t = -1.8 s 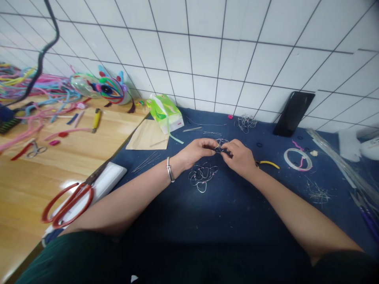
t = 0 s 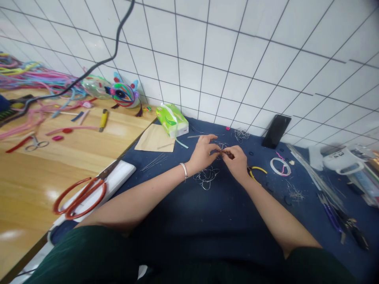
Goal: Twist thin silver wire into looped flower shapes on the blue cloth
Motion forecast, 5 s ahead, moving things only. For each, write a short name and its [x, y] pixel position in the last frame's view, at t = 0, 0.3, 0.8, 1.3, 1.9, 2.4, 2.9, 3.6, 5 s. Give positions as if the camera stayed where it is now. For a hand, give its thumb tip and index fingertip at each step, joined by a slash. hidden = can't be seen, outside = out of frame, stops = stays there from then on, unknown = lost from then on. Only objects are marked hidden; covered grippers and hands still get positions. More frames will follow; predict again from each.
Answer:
small round silver wire loop frame: [221, 150] [223, 150] [224, 152] [223, 153] [222, 153] [222, 155] [223, 155] [233, 172] [228, 176]
left hand: [218, 152]/[220, 151] [218, 153]/[222, 153] [220, 155]/[222, 155] [219, 156]/[222, 156] [218, 155]/[221, 155] [221, 157]/[220, 156] [221, 161]/[224, 153] [204, 167]/[205, 167] [202, 173]/[203, 176]
right hand: [224, 154]/[222, 152] [227, 153]/[224, 150] [230, 154]/[229, 146] [228, 156]/[224, 148] [226, 156]/[222, 147] [224, 157]/[220, 151] [227, 156]/[223, 153] [237, 170]/[233, 167] [231, 174]/[227, 172]

